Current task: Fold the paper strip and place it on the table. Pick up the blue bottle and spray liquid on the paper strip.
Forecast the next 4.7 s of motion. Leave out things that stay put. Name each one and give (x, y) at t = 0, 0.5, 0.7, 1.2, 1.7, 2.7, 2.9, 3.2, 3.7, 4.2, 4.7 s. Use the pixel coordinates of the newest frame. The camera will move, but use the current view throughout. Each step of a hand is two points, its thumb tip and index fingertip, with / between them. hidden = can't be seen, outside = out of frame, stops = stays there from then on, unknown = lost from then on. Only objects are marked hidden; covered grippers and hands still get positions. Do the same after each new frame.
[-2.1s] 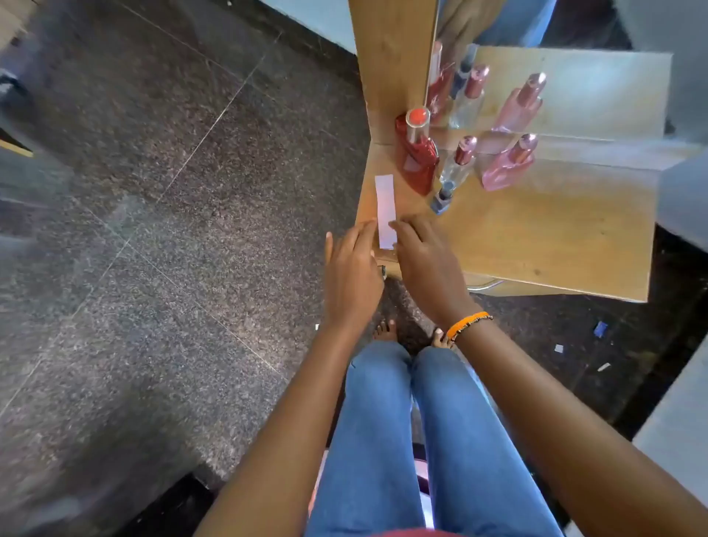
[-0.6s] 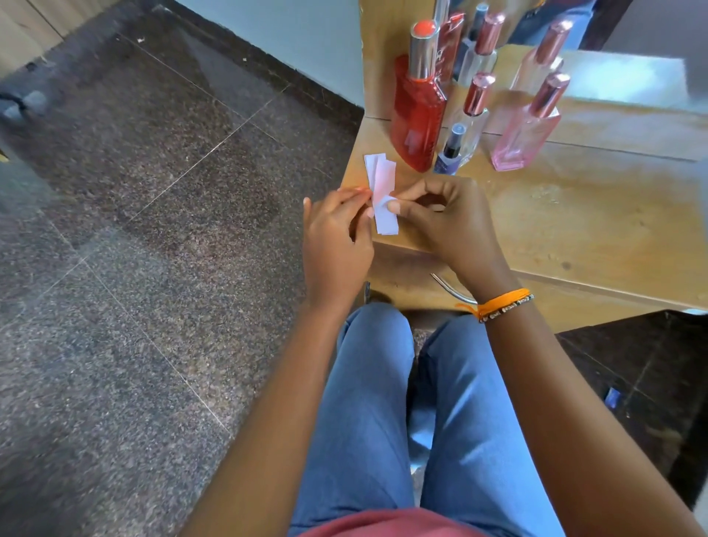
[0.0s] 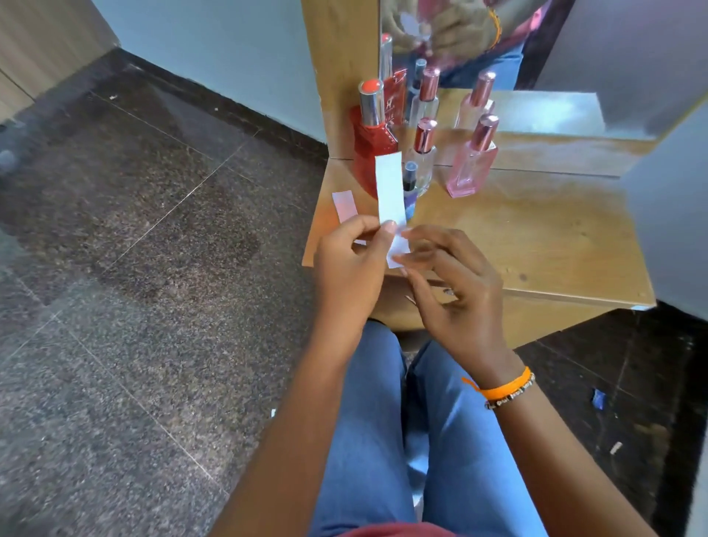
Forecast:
white paper strip: (392, 208) (491, 227) (496, 236) (518, 246) (518, 246) (518, 246) (518, 246) (518, 246) (518, 246) (503, 241) (512, 247)
small blue spray bottle: (409, 197) (409, 197) (409, 197) (409, 197) (425, 203) (487, 265) (482, 275) (480, 250) (516, 237) (546, 239) (564, 250)
small clear plastic cap: (410, 172) (410, 172) (410, 172) (410, 172) (432, 175) (513, 218) hidden hidden hidden hidden hidden
left hand: (388, 221)/(399, 234) (462, 248)/(475, 246) (463, 249)/(472, 239) (423, 239)/(438, 233) (400, 208)/(406, 183) (491, 223)/(512, 252) (490, 238)/(515, 260) (493, 232)/(500, 220) (512, 211)/(529, 200) (487, 220)/(471, 190) (485, 222)/(473, 221)
right hand: (411, 260)/(399, 254) (478, 236)/(495, 232) (489, 236)/(490, 230) (443, 212)/(449, 201) (422, 211)/(428, 190) (505, 198)/(506, 226) (557, 186)/(558, 201) (552, 253)/(548, 235) (505, 252)/(532, 201) (534, 252)/(570, 179) (560, 240)/(558, 177)

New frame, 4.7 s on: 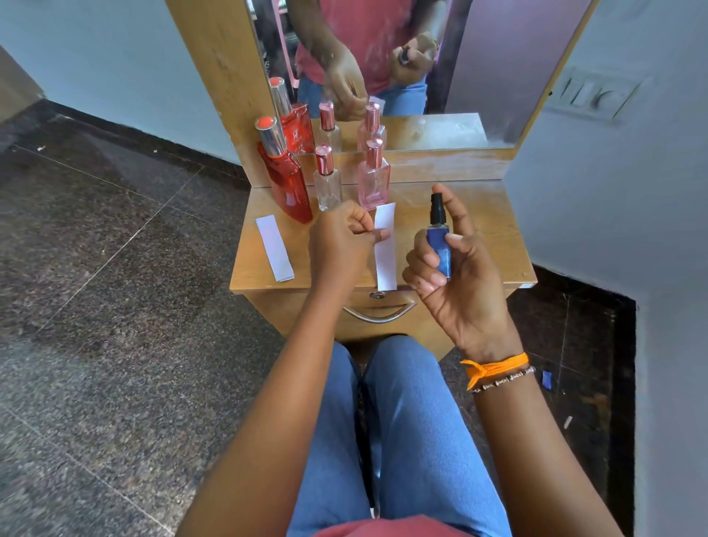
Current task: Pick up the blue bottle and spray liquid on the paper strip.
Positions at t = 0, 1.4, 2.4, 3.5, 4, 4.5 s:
white paper strip: (385, 246) (395, 267) (402, 267) (408, 241) (401, 239) (401, 239)
small blue spray bottle: (438, 244) (417, 234) (442, 229) (464, 246) (435, 255) (416, 271)
left hand: (388, 229)/(374, 229) (397, 243)/(396, 216) (400, 243)/(399, 219) (408, 243)/(402, 221) (409, 245)/(419, 244) (410, 229)/(416, 236)
right hand: (433, 236)/(425, 185) (427, 227)/(403, 216) (446, 217)/(440, 197) (441, 244)/(461, 216) (396, 264)/(430, 211) (392, 264)/(403, 220)

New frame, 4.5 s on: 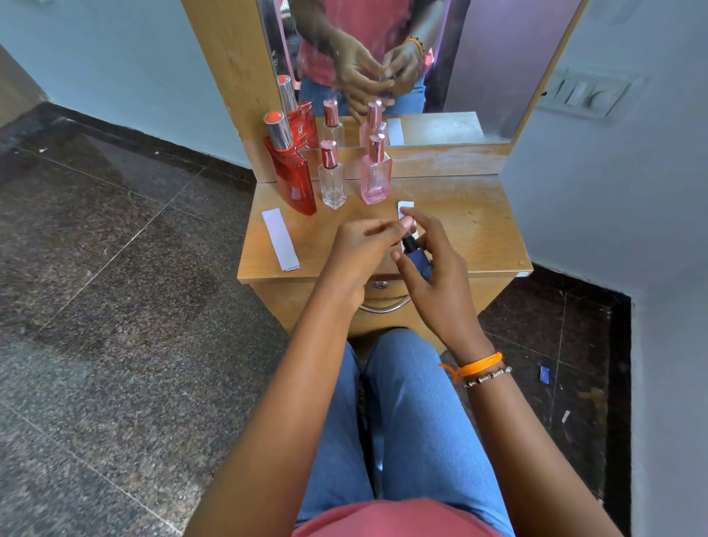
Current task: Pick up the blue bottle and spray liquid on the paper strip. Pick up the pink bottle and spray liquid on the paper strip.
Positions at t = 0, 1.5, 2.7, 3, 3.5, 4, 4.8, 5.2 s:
white paper strip: (280, 239) (280, 239) (264, 233) (266, 235) (283, 228) (336, 245) (321, 252) (321, 252)
small blue spray bottle: (417, 258) (409, 190) stops
small clear plastic cap: (407, 230) (415, 167) stops
pink perfume bottle: (375, 178) (375, 178) (375, 178) (375, 178) (375, 178) (375, 178) (366, 173) (353, 215)
metallic pink cap: (377, 147) (377, 147) (377, 147) (377, 147) (377, 147) (377, 147) (369, 145) (360, 174)
left hand: (412, 218)/(417, 225) (411, 260)/(405, 230) (284, 260)/(271, 230) (286, 251)/(269, 229) (282, 252)/(271, 229) (325, 245)/(332, 229) (337, 221)/(339, 184) (365, 220)/(360, 192)
right hand: (395, 251)/(405, 209) (408, 201)/(417, 163) (274, 236)/(286, 225) (281, 235)/(288, 229) (301, 218)/(303, 228) (356, 230)/(373, 230) (378, 158)/(363, 142) (341, 183)/(349, 181)

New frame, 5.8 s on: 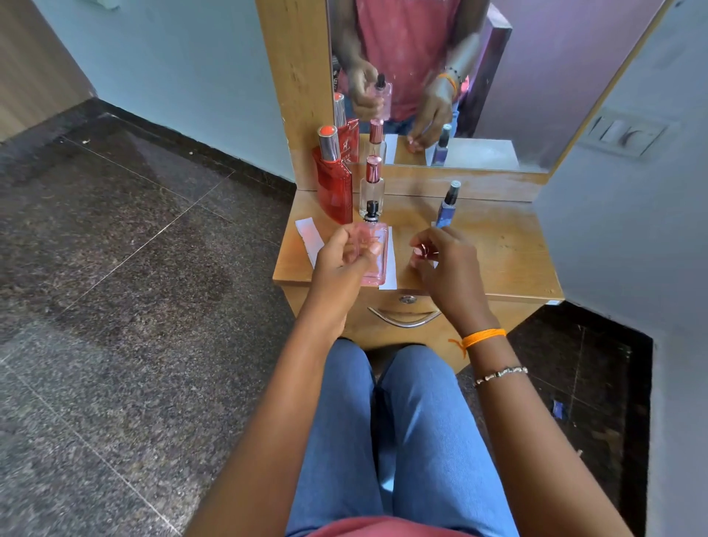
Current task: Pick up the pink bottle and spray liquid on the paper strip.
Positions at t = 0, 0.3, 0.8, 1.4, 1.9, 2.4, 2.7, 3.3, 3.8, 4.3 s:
white paper strip: (389, 259) (389, 259) (390, 254) (390, 253) (375, 265) (398, 272) (405, 273) (399, 274) (404, 257) (410, 249)
pink perfume bottle: (371, 252) (390, 250) (431, 241) (445, 250) (443, 263) (418, 251) (420, 252) (469, 243) (448, 244) (459, 248)
left hand: (378, 244)/(380, 229) (394, 241)/(386, 219) (386, 243)/(377, 211) (373, 230)/(377, 227) (377, 236)/(373, 233) (390, 247)/(391, 224) (395, 249)/(391, 223) (392, 256)/(391, 229) (398, 248)/(397, 218) (403, 241)/(406, 217)
right hand: (421, 264)/(414, 249) (411, 245)/(405, 215) (424, 249)/(428, 223) (446, 237)/(428, 220) (420, 255)/(444, 200) (414, 262)/(399, 217) (411, 265)/(401, 221) (448, 253)/(468, 214) (425, 251)/(449, 221) (427, 257)/(454, 227)

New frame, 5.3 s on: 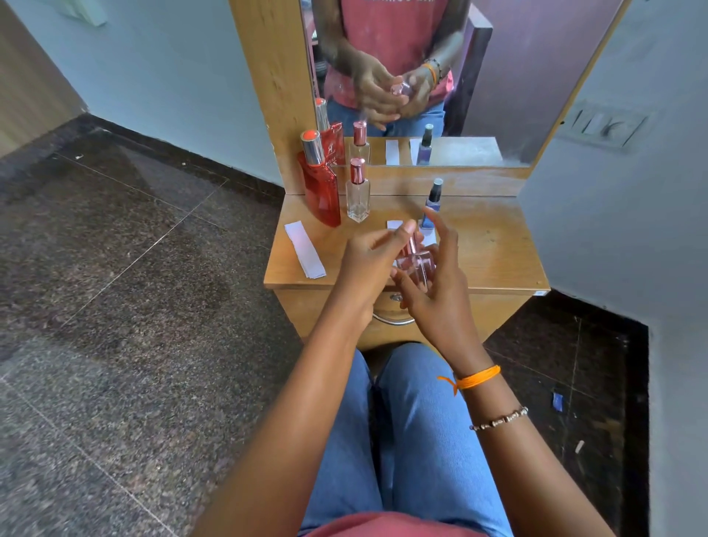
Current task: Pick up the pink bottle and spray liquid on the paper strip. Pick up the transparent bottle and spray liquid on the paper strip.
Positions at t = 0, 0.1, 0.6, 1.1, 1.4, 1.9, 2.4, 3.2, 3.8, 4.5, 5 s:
white paper strip: (304, 249) (304, 249) (304, 249) (304, 249) (304, 249) (304, 249) (304, 249) (304, 249) (293, 245) (305, 231) (353, 262)
pink perfume bottle: (417, 268) (414, 272) (426, 266) (407, 257) (403, 227) (391, 212) stops
metallic pink cap: (410, 242) (410, 247) (437, 219) (426, 217) (417, 197) (397, 189) (396, 184) stops
left hand: (413, 224)/(425, 238) (414, 227)/(425, 243) (417, 276)/(426, 262) (400, 265)/(404, 244) (380, 248)/(378, 220) (371, 257)/(375, 235) (376, 255)/(381, 237) (296, 273)/(295, 249) (299, 273)/(293, 245) (302, 271)/(293, 248) (331, 262)/(336, 241)
right hand: (394, 269)/(424, 210) (395, 271)/(412, 215) (436, 222)/(431, 206) (415, 235)/(435, 196) (416, 225)/(408, 199) (416, 206)/(404, 189) (412, 198)/(403, 174) (329, 253)/(321, 239) (301, 248)/(311, 242) (320, 238)/(326, 248) (365, 256)/(384, 256)

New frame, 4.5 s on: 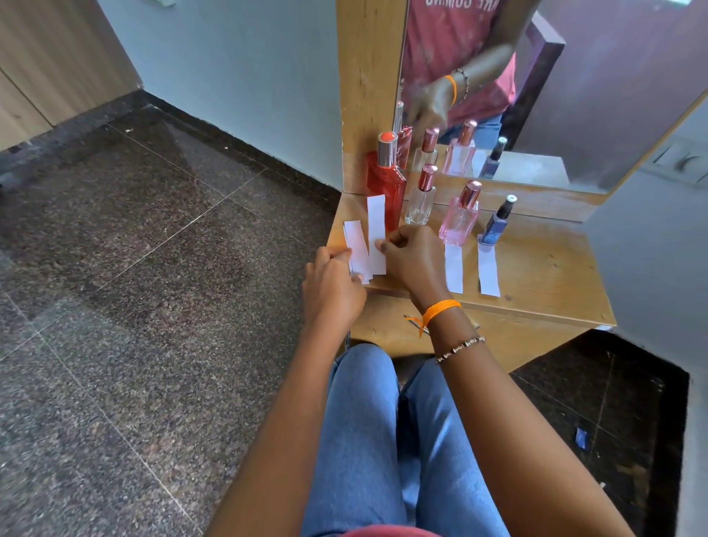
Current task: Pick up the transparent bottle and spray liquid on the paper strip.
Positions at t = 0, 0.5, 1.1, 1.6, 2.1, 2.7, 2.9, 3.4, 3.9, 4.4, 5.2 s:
white paper strip: (377, 235) (423, 273) (439, 284) (439, 284) (439, 284) (439, 284) (439, 284) (434, 265) (443, 283) (453, 292) (473, 301)
transparent perfume bottle: (419, 205) (419, 205) (416, 209) (421, 245) (422, 264) (446, 259) (463, 259) (490, 249) (486, 277) (485, 276) (472, 278)
metallic pink cap: (427, 177) (427, 177) (436, 195) (446, 215) (490, 254) (479, 275) hidden hidden hidden hidden hidden
left hand: (357, 272)/(349, 247) (389, 268)/(396, 246) (395, 258)/(408, 238) (437, 251)/(436, 220) (440, 267)/(433, 246) (454, 255)/(451, 232) (457, 240)/(461, 221) (418, 253)/(416, 234) (422, 251)/(420, 247) (433, 258)/(438, 239) (453, 272)/(458, 244)
right hand: (379, 242)/(383, 252) (422, 266)/(442, 268) (431, 181)/(424, 174) (426, 222)/(441, 207) (484, 258)/(487, 246) (456, 282)/(459, 236) (451, 281)/(465, 242) (472, 273)/(485, 236) (482, 264)/(476, 241) (469, 269)/(485, 221) (473, 286)/(463, 235)

